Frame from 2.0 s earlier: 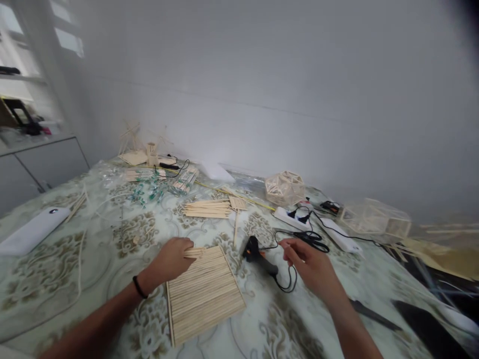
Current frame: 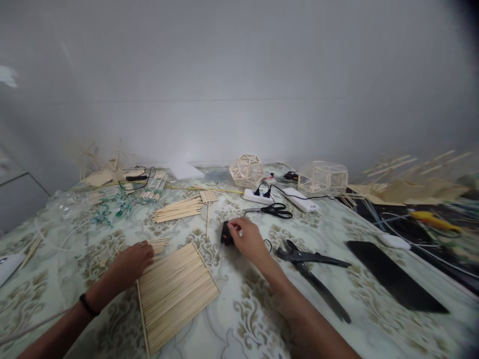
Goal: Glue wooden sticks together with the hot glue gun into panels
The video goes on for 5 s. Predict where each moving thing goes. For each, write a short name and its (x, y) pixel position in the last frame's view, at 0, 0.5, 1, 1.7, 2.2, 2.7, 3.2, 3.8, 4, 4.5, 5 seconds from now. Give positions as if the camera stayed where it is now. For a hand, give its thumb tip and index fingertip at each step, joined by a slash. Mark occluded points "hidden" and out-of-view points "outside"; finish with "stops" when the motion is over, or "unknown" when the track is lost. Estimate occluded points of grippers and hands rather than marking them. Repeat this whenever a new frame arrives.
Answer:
black cutting pliers: (303, 260) (303, 260) (303, 260) (303, 260) (303, 260) (311, 268) (235, 266) (200, 268) (200, 266) (198, 265) (191, 273)
long wooden stick: (207, 219) (196, 234) (182, 254) (185, 258) (186, 259) (183, 262) (189, 269) (191, 266) (188, 268) (190, 266) (183, 262)
left hand: (149, 258)/(149, 263) (144, 256)/(148, 260) (178, 255)/(179, 257) (182, 262)/(188, 270) (181, 262)/(187, 276) (181, 260)/(186, 273) (181, 279)/(186, 299) (181, 284)/(183, 305) (179, 283)/(181, 307) (172, 261)/(176, 250) (170, 292)/(182, 257)
right hand: (231, 224)/(227, 227) (200, 216)/(204, 211) (177, 252)/(180, 255) (178, 255)/(182, 262) (215, 250)/(213, 243) (323, 284)/(313, 263) (250, 270)/(228, 253) (211, 267)/(194, 259) (210, 268)/(201, 263) (201, 270)/(202, 267) (194, 281)/(187, 273)

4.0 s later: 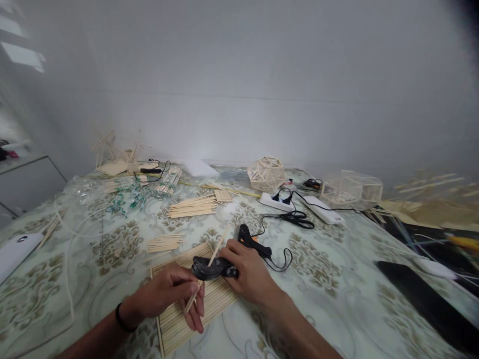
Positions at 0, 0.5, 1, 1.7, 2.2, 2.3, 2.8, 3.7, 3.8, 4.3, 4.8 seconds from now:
black cutting pliers: (219, 268) (216, 267) (208, 275) (228, 251) (237, 246) (231, 250) (224, 253) (233, 253) (234, 253) (230, 256) (223, 257)
long wooden stick: (207, 269) (204, 266) (198, 262) (190, 276) (192, 279) (193, 276) (201, 280) (203, 269) (204, 268) stops
left hand: (202, 285)/(201, 311) (188, 259)/(192, 248) (192, 293)/(203, 257) (198, 283)/(204, 258) (202, 272)/(201, 255) (203, 271)/(199, 263) (211, 272)/(205, 286) (206, 269)/(204, 283) (207, 269)/(206, 282) (207, 269)/(210, 278) (207, 270)/(209, 278)
right hand: (229, 271)/(219, 265) (218, 272)/(219, 269) (211, 283)/(203, 273) (212, 255)/(213, 261) (213, 250)/(219, 262) (209, 254)/(218, 266) (202, 262)/(207, 262) (211, 257)/(213, 259) (212, 256)/(213, 259) (209, 257)/(212, 256) (203, 261)/(208, 272)

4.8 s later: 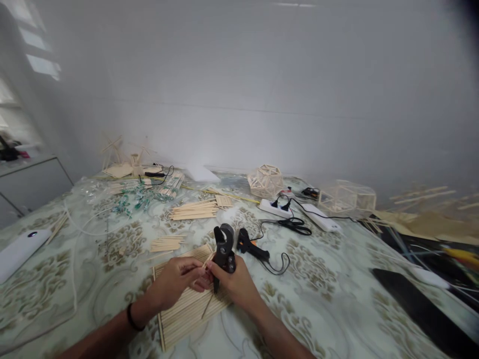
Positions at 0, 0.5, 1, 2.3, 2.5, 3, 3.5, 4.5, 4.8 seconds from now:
black cutting pliers: (224, 254) (233, 261) (206, 281) (194, 277) (199, 274) (218, 257) (235, 242) (228, 245) (225, 249)
long wooden stick: (206, 264) (191, 250) hidden hidden hidden hidden hidden hidden hidden
long wooden stick: hidden hidden hidden hidden hidden hidden (187, 220) (192, 231) (205, 254)
short wooden stick: (207, 304) (207, 304) hidden hidden hidden hidden hidden (215, 259) (213, 267)
left hand: (208, 268)/(210, 277) (188, 253)/(189, 262) (178, 243)/(180, 248) (179, 223)/(185, 224) (178, 221)/(182, 225) (172, 224)/(176, 228) (173, 228)/(175, 231) (200, 244)/(193, 249) (213, 263)/(207, 267)
right hand: (205, 259)/(209, 271) (221, 271)/(220, 273) (212, 287)/(208, 286) (207, 285)/(199, 277) (209, 284)/(201, 274) (216, 262)/(213, 265) (223, 248)/(221, 251) (215, 255)/(215, 259) (207, 257)/(209, 263)

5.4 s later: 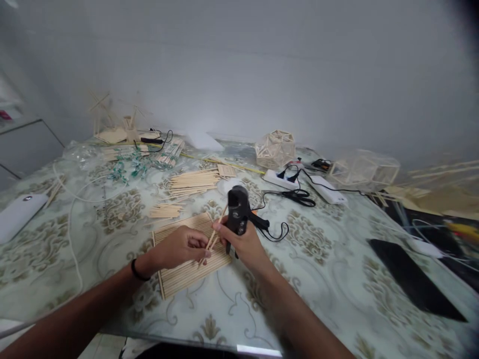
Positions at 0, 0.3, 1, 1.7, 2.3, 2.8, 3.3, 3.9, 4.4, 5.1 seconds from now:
black cutting pliers: (238, 214) (253, 207) (241, 211) (256, 216) (227, 240) (224, 227) (210, 236) (213, 236) (233, 217) (222, 225)
long wooden stick: (216, 229) (225, 230) (219, 230) (215, 226) (227, 230) (217, 222) (198, 239) (193, 244) (211, 231) (207, 230)
short wooden stick: (207, 249) (207, 245) (210, 248) (205, 242) (202, 258) (189, 222) hidden hidden hidden hidden
left hand: (214, 255)/(212, 255) (215, 242)/(211, 251) (217, 244)/(216, 252) (211, 238)/(215, 245) (212, 252)/(212, 266) (192, 226)/(197, 218) (196, 242)/(208, 218) (196, 247)/(207, 216) (208, 264)/(216, 256) (201, 230)/(202, 229)
right hand: (214, 221)/(218, 225) (232, 212)/(233, 219) (218, 220)/(221, 226) (246, 217)/(242, 210) (231, 235)/(221, 227) (224, 233)/(226, 233) (212, 244)/(210, 239) (214, 242)/(217, 244) (211, 227)/(210, 230) (207, 231)/(210, 235)

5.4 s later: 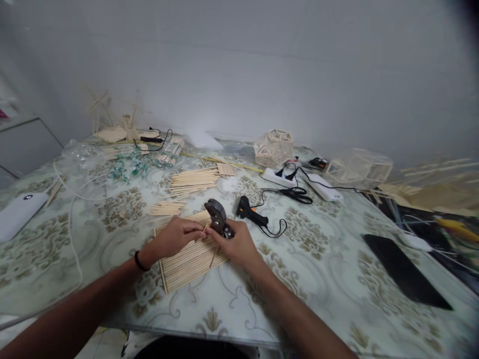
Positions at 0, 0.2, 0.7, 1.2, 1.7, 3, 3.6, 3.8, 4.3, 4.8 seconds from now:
black cutting pliers: (219, 220) (225, 217) (228, 214) (231, 221) (227, 234) (209, 241) (232, 211) (231, 210) (239, 208) (239, 211)
long wooden stick: (204, 230) (209, 231) (208, 235) (210, 233) (208, 245) hidden hidden hidden hidden hidden
left hand: (204, 234)/(204, 242) (208, 234)/(207, 244) (212, 233)/(213, 243) (211, 239)/(212, 251) (211, 248)/(211, 260) (170, 206)/(170, 210) (210, 228)/(209, 236) (210, 230)/(211, 237) (194, 218)/(194, 223) (169, 202)/(171, 205)
right hand: (208, 229)/(209, 234) (209, 226)/(213, 234) (209, 224)/(215, 232) (234, 225)/(226, 214) (230, 227)/(225, 225) (214, 245)/(209, 244) (210, 222)/(214, 229) (209, 222)/(212, 227) (217, 215)/(217, 218) (219, 215)/(220, 223)

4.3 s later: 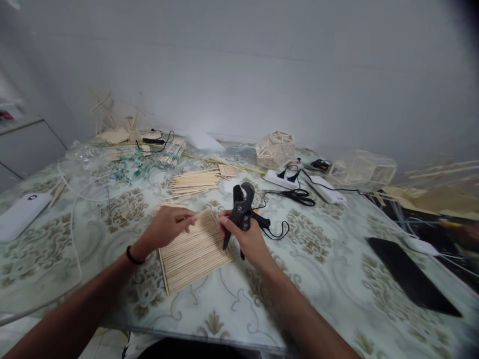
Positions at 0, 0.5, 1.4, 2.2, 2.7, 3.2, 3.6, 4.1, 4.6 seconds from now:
black cutting pliers: (241, 210) (242, 213) (245, 210) (255, 200) (247, 205) (237, 210) (233, 212) (232, 212) (233, 219)
long wooden stick: hidden hidden hidden (223, 222) (218, 224) (211, 229) (212, 229) (214, 227) (213, 217)
left hand: (196, 220)/(196, 224) (171, 204)/(173, 206) (175, 204)/(176, 210) (209, 228)/(208, 233) (201, 219)/(206, 223) (206, 228)/(205, 240) (214, 234)/(215, 246) (214, 234)/(212, 247) (206, 235)/(205, 252)
right hand: (220, 217)/(219, 220) (221, 217)/(222, 225) (224, 213)/(223, 220) (232, 205)/(233, 211) (223, 210)/(224, 218) (215, 217)/(215, 221) (210, 221)/(211, 220) (210, 222)/(211, 224) (238, 222)/(229, 211)

